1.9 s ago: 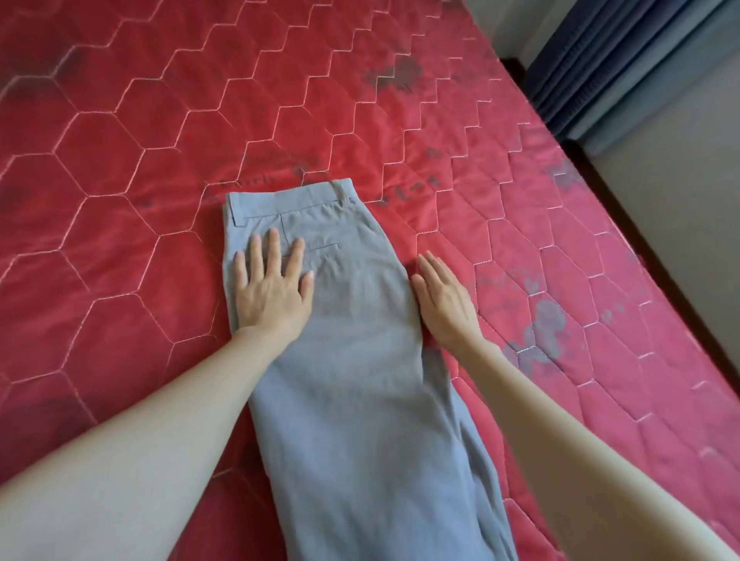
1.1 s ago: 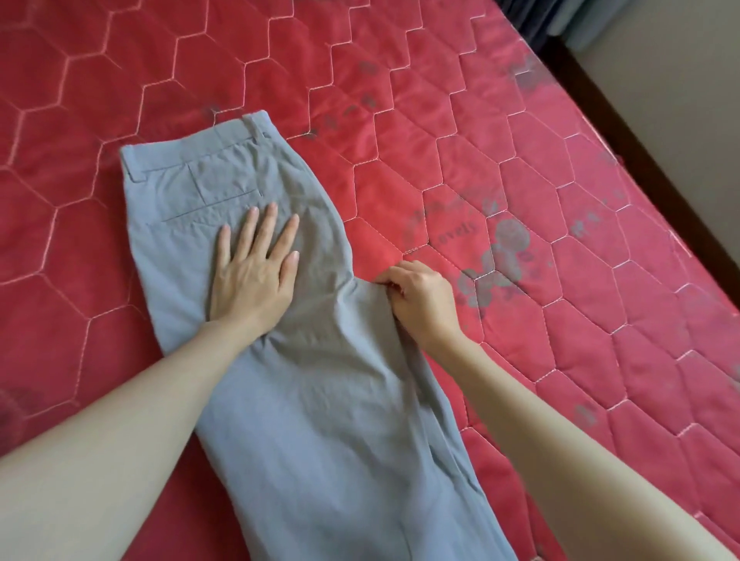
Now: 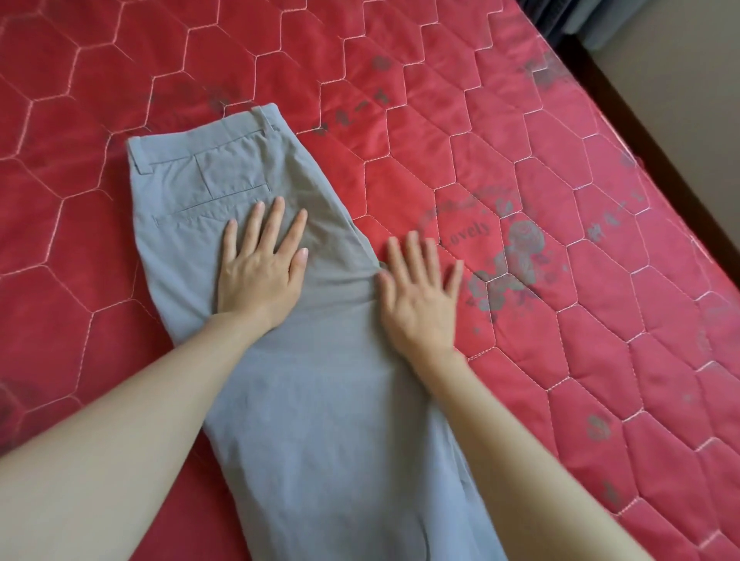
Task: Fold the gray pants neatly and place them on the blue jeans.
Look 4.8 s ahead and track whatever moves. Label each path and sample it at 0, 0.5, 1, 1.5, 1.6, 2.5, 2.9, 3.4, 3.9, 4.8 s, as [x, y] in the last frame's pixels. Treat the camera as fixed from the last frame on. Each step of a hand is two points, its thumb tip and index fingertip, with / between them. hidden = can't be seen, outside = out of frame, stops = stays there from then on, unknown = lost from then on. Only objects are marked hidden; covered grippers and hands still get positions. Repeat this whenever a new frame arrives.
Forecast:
gray pants: [335, 405] [348, 450] [346, 433] [346, 439] [345, 440] [370, 488] [381, 515] outside [341, 450] outside
left hand: [298, 249]/[295, 212] [366, 314]/[403, 278] [428, 309]/[425, 303] [430, 306]/[429, 303] [427, 305]/[430, 298] outside outside outside outside outside
right hand: [386, 275]/[394, 239] [427, 371]/[433, 370] [457, 390]/[456, 404] [453, 391]/[454, 411] [449, 392]/[456, 414] outside outside outside outside/[433, 525] outside

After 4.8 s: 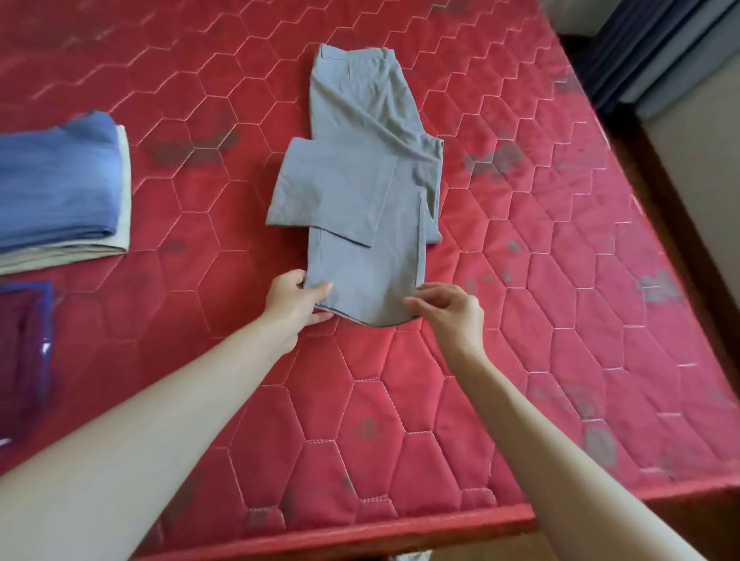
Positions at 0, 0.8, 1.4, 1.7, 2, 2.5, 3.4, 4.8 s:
gray pants: [368, 185] [373, 351] [359, 299] [367, 316] [383, 332] [388, 349] [395, 348] [391, 357]
left hand: [329, 283]/[327, 283] [319, 530]/[314, 527] [275, 386]/[258, 381] [320, 459]/[310, 455] [329, 529]/[317, 541] [335, 520]/outside [333, 523]/[323, 543] outside/[340, 552]
right hand: [404, 299]/[410, 297] [446, 534]/[457, 507] [366, 395]/[380, 401] [426, 453]/[430, 470] [444, 542]/[448, 554] [457, 531]/[459, 542] [454, 540]/[458, 549] outside

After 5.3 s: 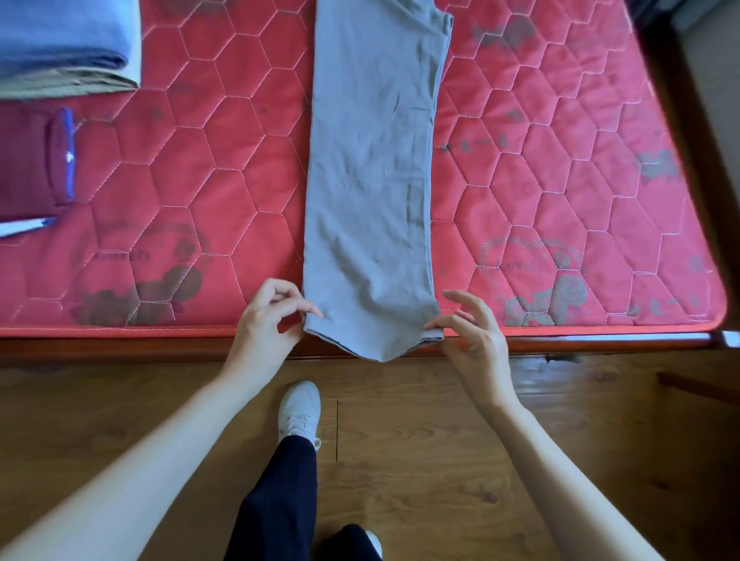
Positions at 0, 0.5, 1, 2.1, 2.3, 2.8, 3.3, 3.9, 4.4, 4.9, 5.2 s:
gray pants: [372, 145] outside [374, 71] [371, 63] stops
left hand: [307, 325]/[316, 313] [313, 139]/[320, 111] [333, 117]/[325, 116] [313, 212]/[309, 208] [309, 206]/[306, 203] [309, 206]/[305, 203] [306, 210]/[304, 207] [329, 195]/[322, 177] [333, 139]/[320, 144] [332, 118]/[327, 123] [325, 99]/[323, 108]
right hand: [443, 337]/[429, 324] [493, 155]/[500, 148] [421, 132]/[422, 135] [435, 211]/[423, 198] [429, 193]/[421, 184] [430, 195]/[414, 185] [423, 202]/[420, 204] [421, 194]/[422, 203] [424, 146]/[426, 149] [418, 122]/[421, 122] [415, 102]/[417, 101]

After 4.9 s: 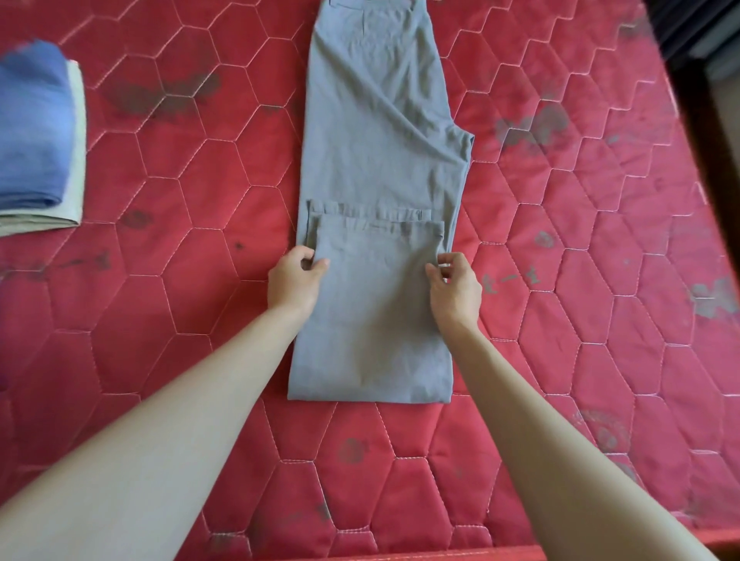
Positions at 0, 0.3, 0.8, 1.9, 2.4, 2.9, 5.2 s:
gray pants: [378, 199] [378, 193] [379, 195] [376, 194] [376, 194] [376, 194] outside
left hand: [324, 258]/[318, 260] [315, 236]/[313, 245] [315, 241]/[304, 245] [346, 326]/[340, 289] [359, 274]/[357, 240] [353, 225]/[345, 190] [319, 495]/[314, 420]
right hand: [432, 265]/[434, 260] [428, 240]/[431, 238] [430, 251]/[432, 253] [369, 318]/[377, 286] [375, 269]/[382, 238] [386, 226]/[400, 193] [562, 456]/[599, 467]

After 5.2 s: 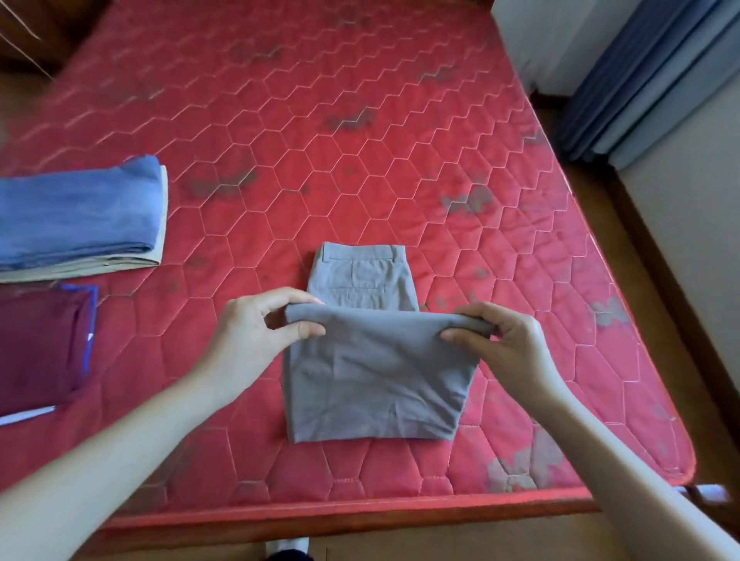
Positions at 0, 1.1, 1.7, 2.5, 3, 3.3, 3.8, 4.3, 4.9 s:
gray pants: [372, 353] [366, 315] [364, 326] [364, 326] [364, 326] [364, 326] [364, 326] [360, 335] [359, 330]
left hand: [330, 325]/[327, 304] [323, 260]/[319, 267] [359, 267]/[356, 250] [357, 310]/[352, 284] [330, 359]/[324, 331] [334, 358]/[326, 329] [362, 283]/[360, 256] [353, 261]/[335, 260] [279, 334]/[260, 329]
right hand: [441, 336]/[447, 326] [406, 262]/[415, 271] [365, 264]/[367, 244] [370, 300]/[378, 276] [409, 361]/[420, 339] [432, 368]/[444, 346] [417, 362]/[432, 367] [432, 354]/[437, 375] [394, 270]/[413, 269]

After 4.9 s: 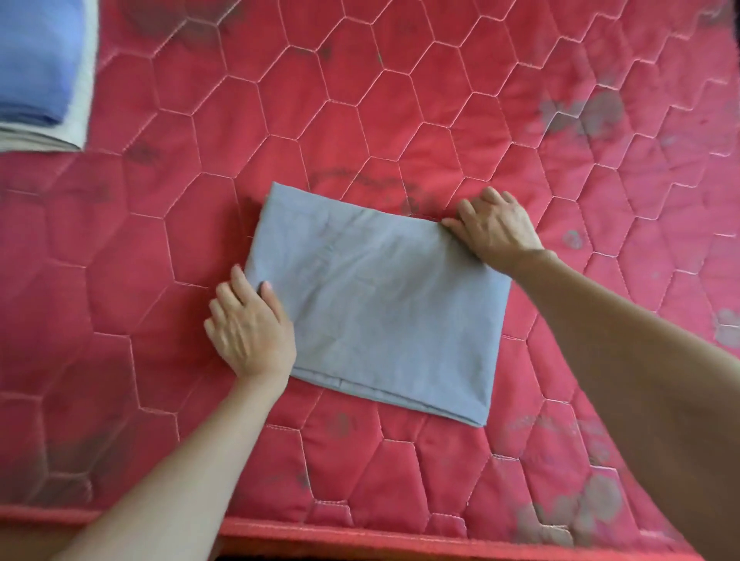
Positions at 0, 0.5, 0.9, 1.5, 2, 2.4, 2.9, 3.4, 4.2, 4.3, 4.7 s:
gray pants: [379, 301] [378, 303] [383, 310] [360, 348] outside outside outside outside outside stops
left hand: [262, 289]/[235, 276] [285, 265]/[262, 214] [281, 283]/[256, 233] [236, 320]/[207, 264] outside outside outside outside outside outside outside
right hand: [448, 216]/[474, 216] [446, 328]/[476, 295] [461, 334]/[490, 299] [457, 347]/[487, 299] [177, 123]/[216, 40] outside [43, 47]/[63, 6] [15, 17]/outside outside outside outside

